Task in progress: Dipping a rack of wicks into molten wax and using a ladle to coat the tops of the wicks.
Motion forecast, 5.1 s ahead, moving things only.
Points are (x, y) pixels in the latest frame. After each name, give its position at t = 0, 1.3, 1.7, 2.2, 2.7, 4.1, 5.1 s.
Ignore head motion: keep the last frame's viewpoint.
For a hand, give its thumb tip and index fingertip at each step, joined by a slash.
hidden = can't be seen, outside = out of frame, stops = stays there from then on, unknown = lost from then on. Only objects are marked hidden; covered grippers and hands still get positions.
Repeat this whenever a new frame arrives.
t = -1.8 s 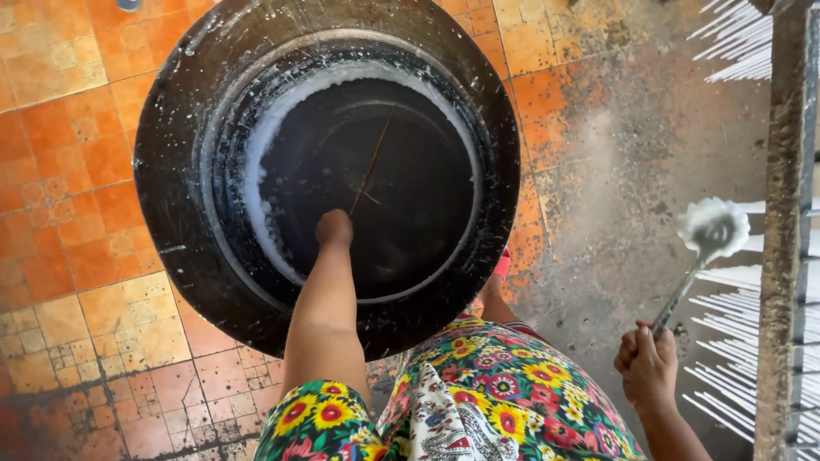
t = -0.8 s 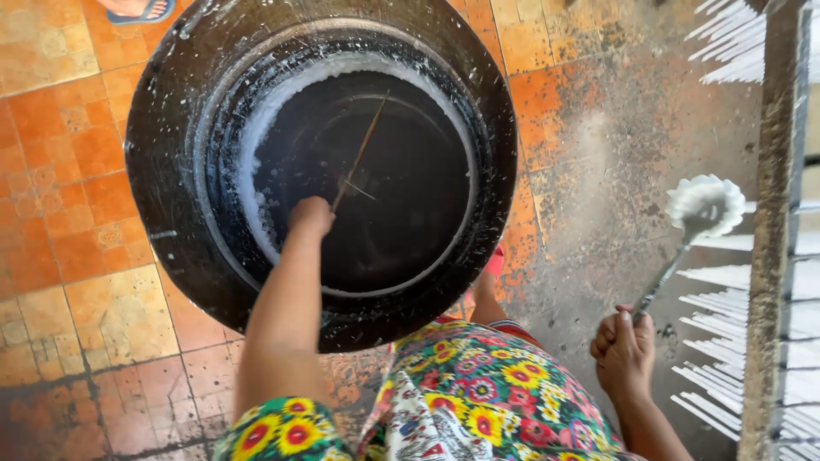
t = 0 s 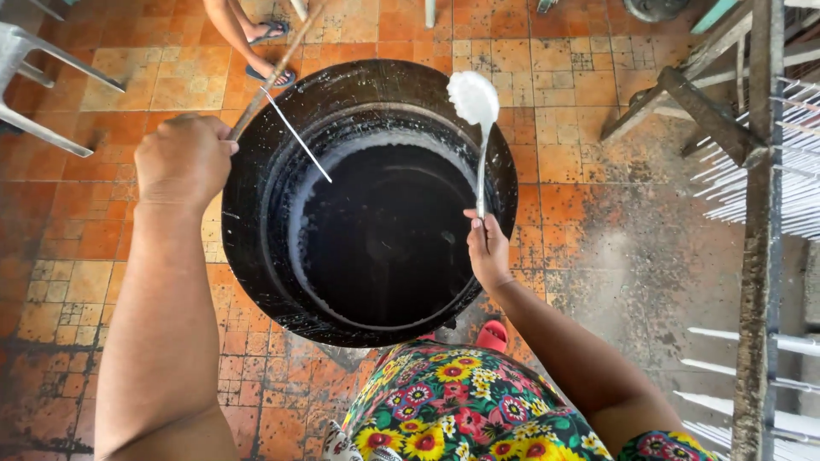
wooden stick with a hanging white wick: (269, 85) (387, 220) (387, 221) (373, 195) (267, 32) (409, 221) (408, 233)
wax-coated metal ladle: (484, 141) (521, 178) (534, 182) (513, 159) (513, 153) (534, 162) (530, 165)
left hand: (229, 150)/(231, 142) (367, 248)/(364, 250) (368, 249)/(364, 252) (341, 224)/(342, 221) (209, 94)/(205, 101) (376, 244)/(378, 245) (385, 259)/(381, 258)
right hand: (479, 222)/(466, 215) (498, 234)/(499, 229) (505, 231)/(495, 224) (501, 225)/(488, 221) (499, 227)/(489, 222) (508, 229)/(497, 225) (506, 228)/(495, 223)

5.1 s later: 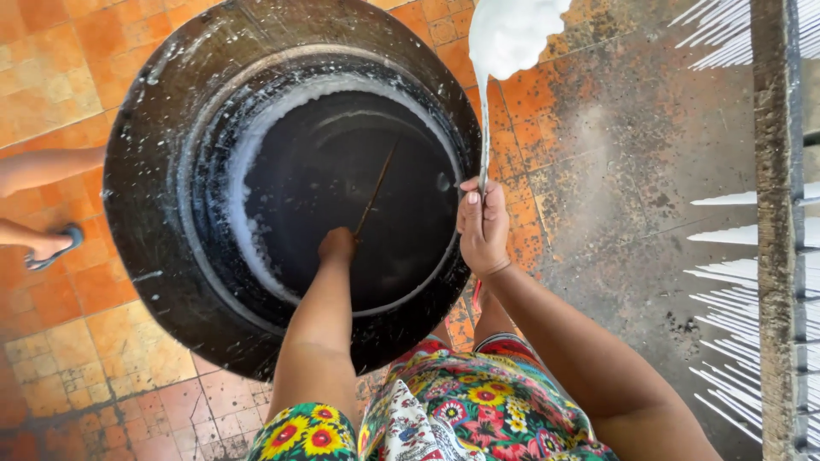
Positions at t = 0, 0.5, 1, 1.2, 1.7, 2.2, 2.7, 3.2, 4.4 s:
wooden stick with a hanging white wick: (369, 205) (232, 145) outside outside (272, 192) (341, 221) (330, 213) (209, 171) outside
wax-coated metal ladle: (484, 102) (467, 94) (454, 97) (452, 98) (465, 99) (477, 97) (479, 92) (443, 16) hidden
left hand: (354, 243)/(350, 242) (192, 227)/(201, 212) outside outside (236, 259)/(248, 251) (331, 262)/(331, 262) (322, 255)/(320, 257) (158, 256)/(172, 246) (234, 281)/(132, 298)
right hand: (477, 193)/(462, 190) (471, 193)/(459, 191) (464, 199)/(453, 195) (463, 200)/(452, 197) (471, 195)/(458, 193) (473, 196)/(459, 194) (473, 194)/(459, 186) (420, 144)/(411, 118) (405, 138)/(275, 170)

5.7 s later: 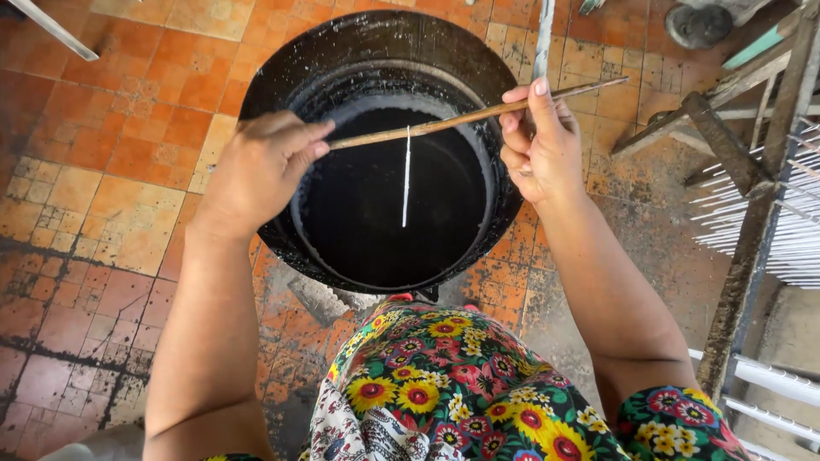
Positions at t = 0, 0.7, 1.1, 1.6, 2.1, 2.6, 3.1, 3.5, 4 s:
wooden stick with a hanging white wick: (413, 131) (338, 122) (328, 134) (332, 115) (380, 185) (397, 201) (392, 180) (352, 112) (310, 46)
wax-coated metal ladle: (545, 32) (453, 207) (418, 221) (447, 92) (486, 91) (482, 107) (495, 102) stops
left hand: (325, 148)/(331, 123) (270, 157)/(272, 154) (263, 172)/(266, 167) (275, 156)/(273, 149) (330, 195)/(332, 192) (362, 209)/(364, 208) (354, 195)/(356, 193) (301, 134)/(303, 130) (250, 78)/(250, 73)
right hand: (542, 82)/(508, 97) (482, 204)/(476, 202) (437, 218)/(438, 222) (477, 138)/(475, 126) (511, 151)/(508, 133) (501, 175)/(500, 153) (505, 172)/(505, 148) stops

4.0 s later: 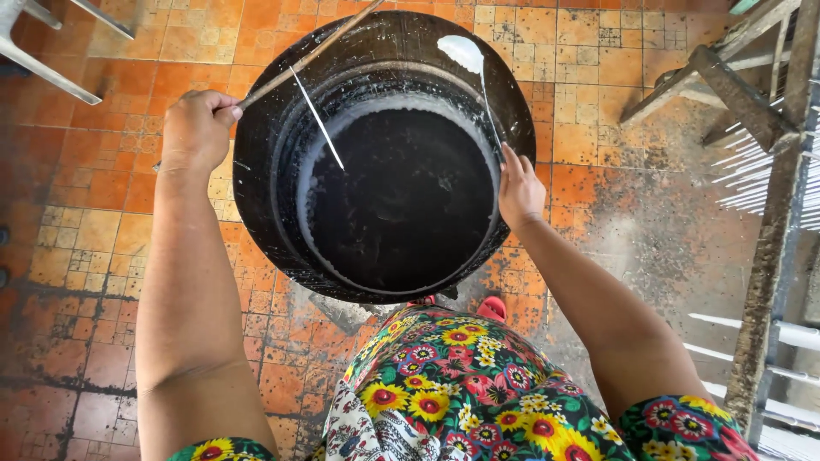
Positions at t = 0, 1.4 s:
wooden stick with a hanging white wick: (292, 70) (398, 176)
wax-coated metal ladle: (484, 92) (598, 248)
left hand: (238, 113)/(238, 107) (354, 183)/(357, 186)
right hand: (504, 165)/(502, 143) (561, 338)/(569, 316)

